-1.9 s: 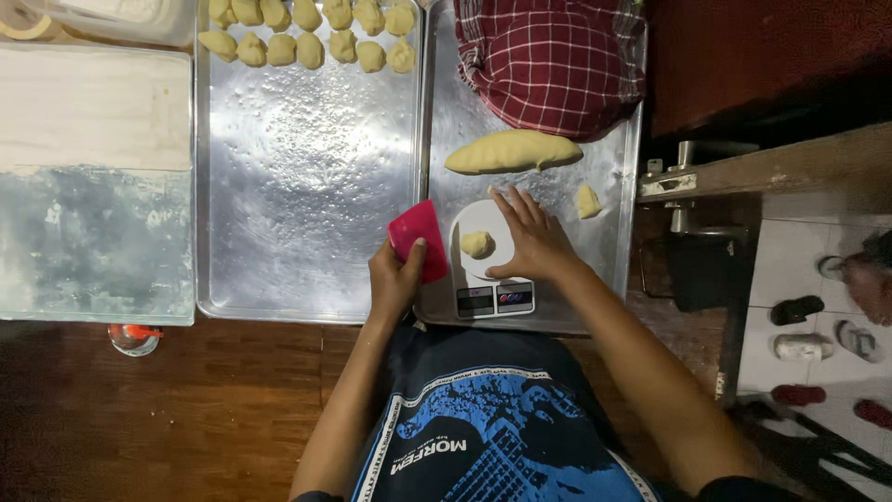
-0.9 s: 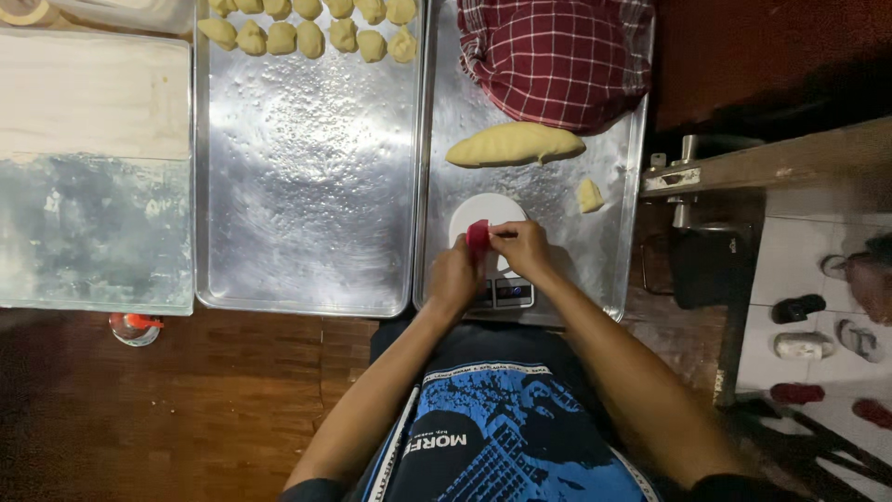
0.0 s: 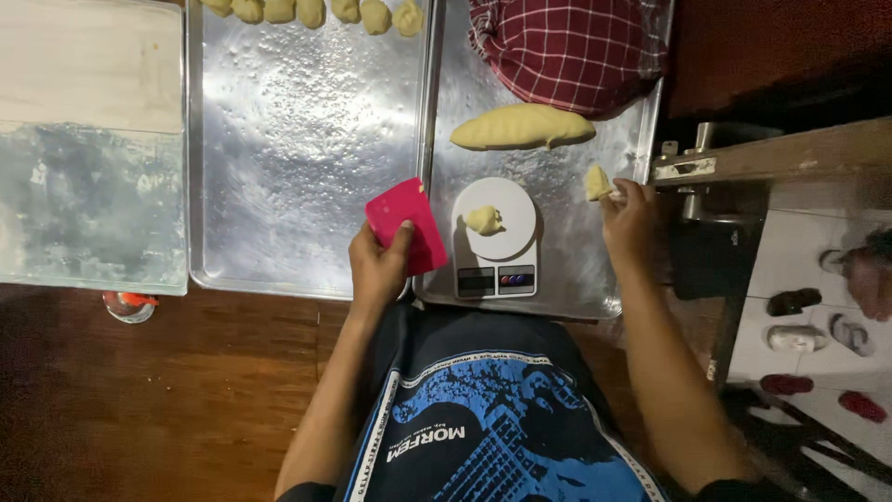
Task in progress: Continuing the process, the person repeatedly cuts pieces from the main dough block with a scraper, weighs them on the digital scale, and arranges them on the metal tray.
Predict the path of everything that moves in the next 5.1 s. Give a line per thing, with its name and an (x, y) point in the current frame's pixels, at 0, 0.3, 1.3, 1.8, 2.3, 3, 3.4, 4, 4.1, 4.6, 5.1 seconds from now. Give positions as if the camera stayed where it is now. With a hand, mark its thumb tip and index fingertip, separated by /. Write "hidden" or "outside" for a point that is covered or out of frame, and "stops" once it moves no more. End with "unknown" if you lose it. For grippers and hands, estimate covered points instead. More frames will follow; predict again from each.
pink dough scraper: (406, 226) (412, 227) (418, 227) (425, 226) (426, 226) (409, 229) (497, 203) (526, 191) (502, 174) (380, 223) (379, 223)
small dough ball: (484, 220) (484, 220) (484, 220) (484, 220) (484, 220) (547, 265) (539, 282) (540, 277) (540, 282) (539, 252) (493, 223)
left hand: (410, 224)/(400, 230) (414, 226)/(403, 231) (422, 227)/(412, 229) (429, 225)/(419, 225) (431, 225)/(419, 225) (413, 226)/(405, 228) (503, 203)/(499, 199) (526, 189)/(524, 192) (509, 165)/(502, 174) (374, 221)/(371, 222) (375, 222)/(370, 225)
right hand: (603, 198)/(614, 182) (598, 206)/(603, 188) (486, 258)/(511, 188) (499, 237)/(492, 199) (507, 246)/(516, 199) (543, 250)/(541, 242) (511, 293)/(532, 270) (508, 289)/(531, 271) (513, 289)/(531, 272) (539, 264)/(532, 244) (489, 253)/(508, 193)

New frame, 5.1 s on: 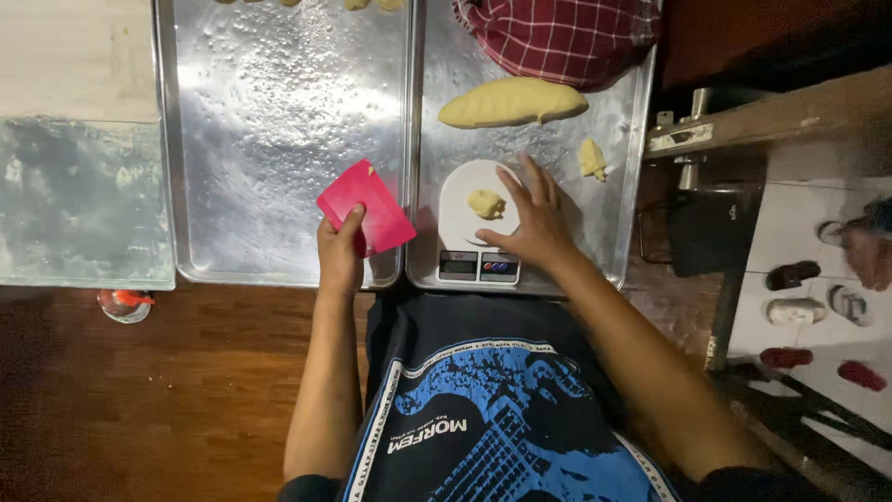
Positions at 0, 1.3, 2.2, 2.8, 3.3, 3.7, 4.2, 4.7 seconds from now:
pink dough scraper: (367, 208) (389, 209) (430, 202) (396, 203) stops
small dough ball: (485, 204) (485, 204) (485, 204) (485, 204) (485, 204) (485, 204) (474, 203) (552, 225)
left hand: (363, 207)/(358, 211) (386, 205)/(380, 209) (436, 199)/(427, 208) (398, 198)/(393, 207) (392, 196)/(385, 204) (386, 199)/(381, 206) (389, 199)/(383, 207) (395, 199)/(388, 206)
right hand: (481, 234)/(498, 172) (483, 254)/(483, 166) (516, 221)/(520, 192) (457, 241)/(470, 165) (473, 255)/(454, 167) (483, 234)/(496, 147) (476, 217)/(463, 199) (555, 206)/(536, 189)

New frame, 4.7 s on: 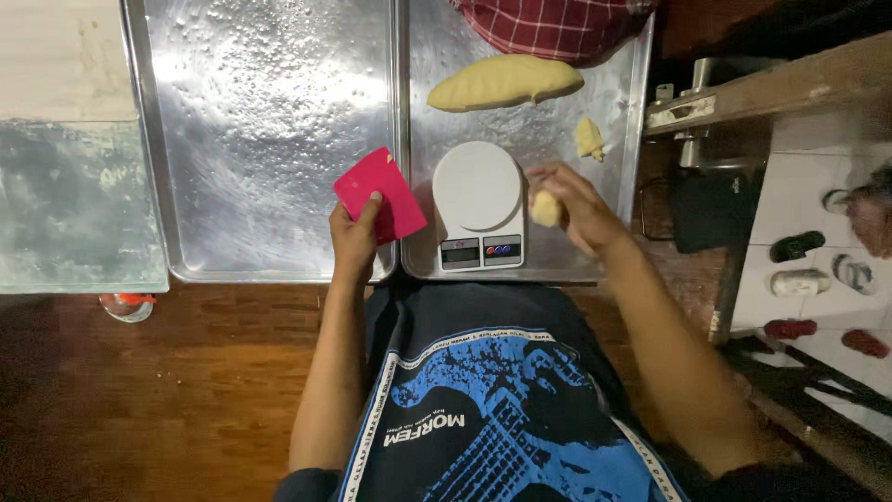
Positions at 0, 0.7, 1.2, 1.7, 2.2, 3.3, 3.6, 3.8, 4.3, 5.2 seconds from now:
pink dough scraper: (381, 195) (381, 196) (379, 200) (375, 198) (364, 209) (378, 197) stops
small dough ball: (545, 209) hidden hidden (489, 187) (466, 181) (467, 185) (466, 177) (471, 183) (460, 194) (515, 166)
left hand: (383, 189)/(376, 196) (386, 191)/(380, 199) (385, 195)/(377, 204) (379, 195)/(373, 204) (365, 205)/(361, 214) (381, 192)/(375, 201) stops
right hand: (548, 189)/(529, 171) (503, 250)/(523, 243) (509, 248)/(525, 239) (491, 200)/(477, 177) (450, 216)/(446, 172) (470, 203)/(457, 181) (469, 182)/(462, 178) (469, 188)/(457, 174) (463, 217)/(448, 192) (531, 159)/(520, 145)

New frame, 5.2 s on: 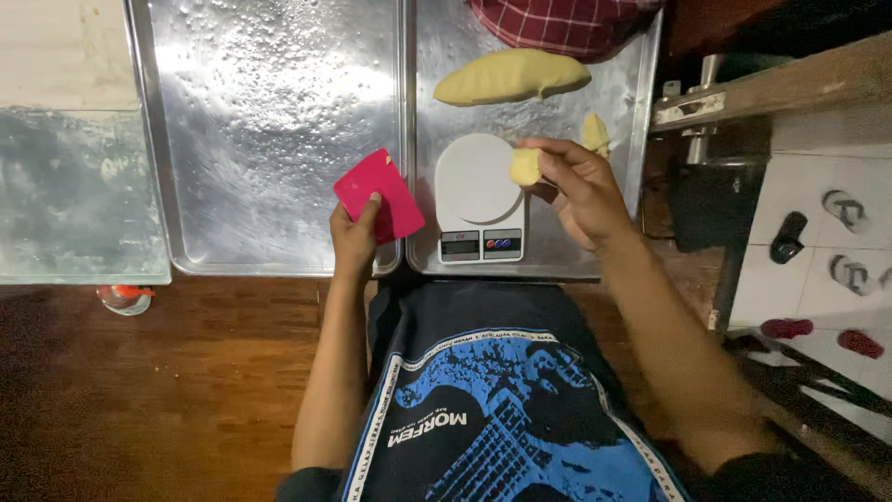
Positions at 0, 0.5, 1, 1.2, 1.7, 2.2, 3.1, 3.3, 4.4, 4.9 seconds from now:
pink dough scraper: (379, 197) (324, 225) (269, 249) (251, 239) (267, 186) (466, 127) (566, 78) (572, 76) (521, 79) (491, 54)
small dough ball: (524, 166) (457, 219) (168, 16) (177, 18) (167, 3) stops
long dough strip: hidden hidden hidden hidden hidden hidden hidden hidden (544, 125) (530, 101)
left hand: (383, 194)/(376, 202) (325, 218)/(321, 229) (261, 249)/(265, 243) (243, 236)/(248, 233) (260, 183)/(265, 189) (467, 125)/(462, 124) (553, 83)/(555, 83) (558, 84)/(574, 75) (502, 84)/(520, 81) (482, 64)/(487, 52)
right hand: (541, 159)/(530, 146) (456, 219)/(449, 206) (175, 10)/outside (181, 9)/(178, 0) (200, 19)/outside (584, 136)/(596, 114) (558, 115)/(570, 120) (558, 116)/(571, 113) (540, 138)/(548, 125) (546, 111)/(539, 114)

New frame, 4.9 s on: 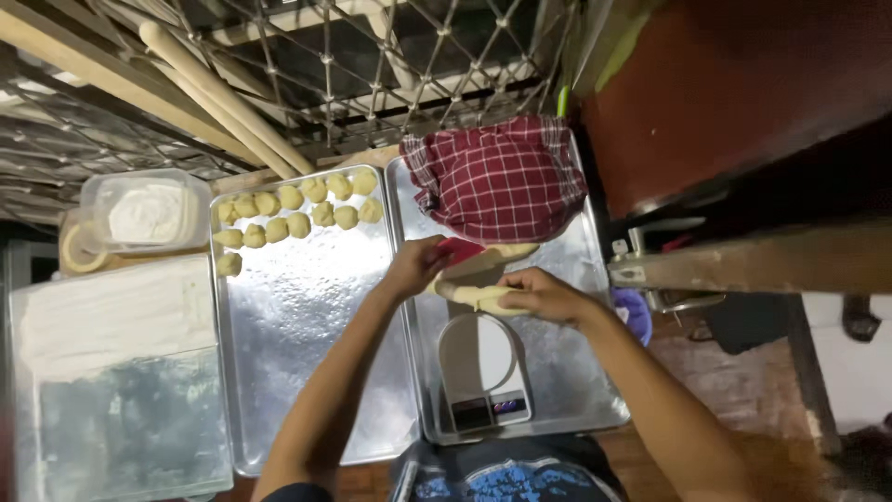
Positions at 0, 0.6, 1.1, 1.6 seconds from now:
pink dough scraper: (457, 251) (459, 270) (449, 297) (530, 345)
long dough strip: (482, 296) (502, 300) (580, 276) (569, 297)
left hand: (452, 260)/(455, 249) (449, 276)/(453, 262) (449, 302)/(448, 298) (529, 352)/(526, 349)
right hand: (495, 301)/(493, 302) (523, 293)/(504, 292) (575, 277)/(576, 271) (582, 380)/(595, 370)

